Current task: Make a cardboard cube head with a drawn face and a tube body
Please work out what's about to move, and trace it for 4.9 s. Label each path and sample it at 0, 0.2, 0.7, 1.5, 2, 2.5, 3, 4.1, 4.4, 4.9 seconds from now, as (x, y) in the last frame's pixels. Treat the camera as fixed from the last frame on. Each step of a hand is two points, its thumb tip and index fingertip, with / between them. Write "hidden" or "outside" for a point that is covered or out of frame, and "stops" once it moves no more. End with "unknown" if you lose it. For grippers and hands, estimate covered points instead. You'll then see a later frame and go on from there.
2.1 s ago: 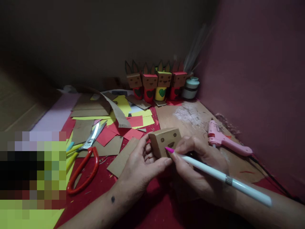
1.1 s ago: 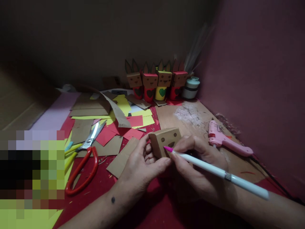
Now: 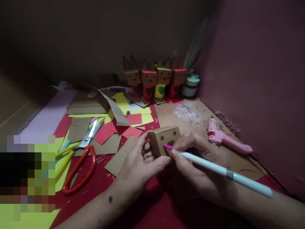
white marker with pink tip: (217, 169) (219, 171) (222, 174) (216, 169) (217, 171) (217, 169) (221, 172) stops

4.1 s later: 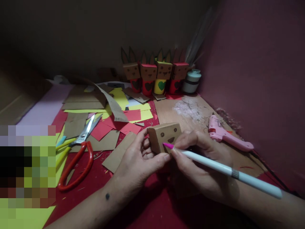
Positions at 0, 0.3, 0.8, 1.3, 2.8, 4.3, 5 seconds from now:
cardboard cube head with drawn face: (165, 137) (165, 137) (165, 137) (165, 137) (164, 136) (154, 139) (154, 138)
white marker with pink tip: (222, 169) (223, 170) (222, 168) (222, 170) (215, 166) (226, 164) (219, 164)
left hand: (173, 156)/(160, 129) (174, 157)/(161, 129) (175, 156)/(161, 129) (173, 157)/(159, 129) (173, 156)/(159, 129) (166, 145)/(146, 122) (167, 144)/(143, 121)

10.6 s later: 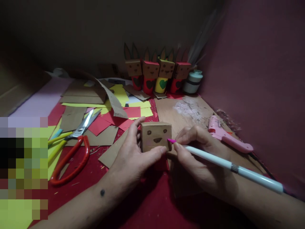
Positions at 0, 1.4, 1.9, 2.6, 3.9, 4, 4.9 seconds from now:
cardboard cube head with drawn face: (156, 136) (155, 135) (155, 135) (158, 134) (174, 134) stops
white marker with pink tip: (224, 163) (228, 163) (227, 161) (207, 143) (205, 136) (243, 137) (213, 132)
small white cap of the pink marker: hidden hidden hidden hidden hidden (162, 140) (163, 132)
left hand: (167, 142)/(147, 118) (167, 140)/(145, 117) (168, 140)/(145, 116) (172, 144)/(145, 115) (176, 138)/(183, 130) (158, 131)/(160, 128) (163, 135)/(162, 137)
right hand: (177, 142)/(185, 150) (176, 141)/(186, 149) (177, 140)/(183, 145) (187, 126)/(196, 116) (209, 120)/(213, 112) (228, 115)/(212, 116) (205, 128)/(209, 135)

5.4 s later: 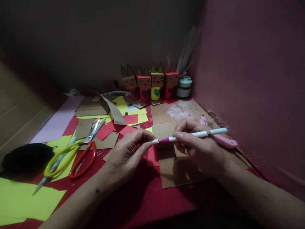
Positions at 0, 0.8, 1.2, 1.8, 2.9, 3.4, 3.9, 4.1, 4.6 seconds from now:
white marker with pink tip: (194, 135) (208, 134) (210, 136) (178, 108) (179, 110) stops
white marker with green tip: hidden hidden hidden hidden hidden (183, 66) (187, 48) (176, 51) (145, 127)
small white cap of the pink marker: (155, 141) (167, 141) (168, 139) (176, 97) (172, 102) (172, 102) (172, 102) (172, 102) hidden
left hand: (152, 141)/(156, 144) (161, 142)/(166, 143) (157, 135)/(164, 137) (138, 125)/(133, 132) unknown
right hand: (173, 133)/(178, 138) (185, 125)/(197, 150) (191, 133)/(195, 155) (175, 110)/(173, 107) (178, 76)/(180, 72) (183, 56)/(186, 54) (194, 30)/(196, 32) (193, 22)/(191, 34) (159, 92)/(162, 101)

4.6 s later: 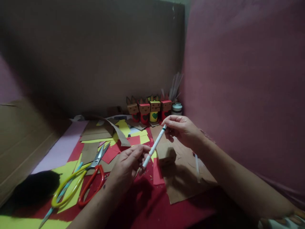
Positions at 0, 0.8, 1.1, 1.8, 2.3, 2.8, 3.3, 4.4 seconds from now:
cardboard cube head with drawn face: (166, 153) (166, 153) (166, 153) (165, 151) (163, 152) (158, 149) (160, 154) (160, 156)
white marker with green tip: (154, 146) (186, 165) (195, 179) (180, 148) (180, 148) (210, 170) (201, 177) (198, 182)
left hand: (146, 146)/(150, 152) (157, 167)/(163, 161) (167, 181)/(164, 191) (154, 165)/(154, 154) (163, 165)/(159, 144) (160, 158)/(158, 144) (163, 162)/(158, 144) (165, 165)/(157, 146)
right hand: (163, 121)/(165, 126) (163, 164)/(169, 167) (172, 177)/(179, 187) (174, 156)/(171, 145) (167, 154)/(169, 143) (181, 158)/(176, 148) (173, 167)/(174, 164) (169, 167)/(171, 167)

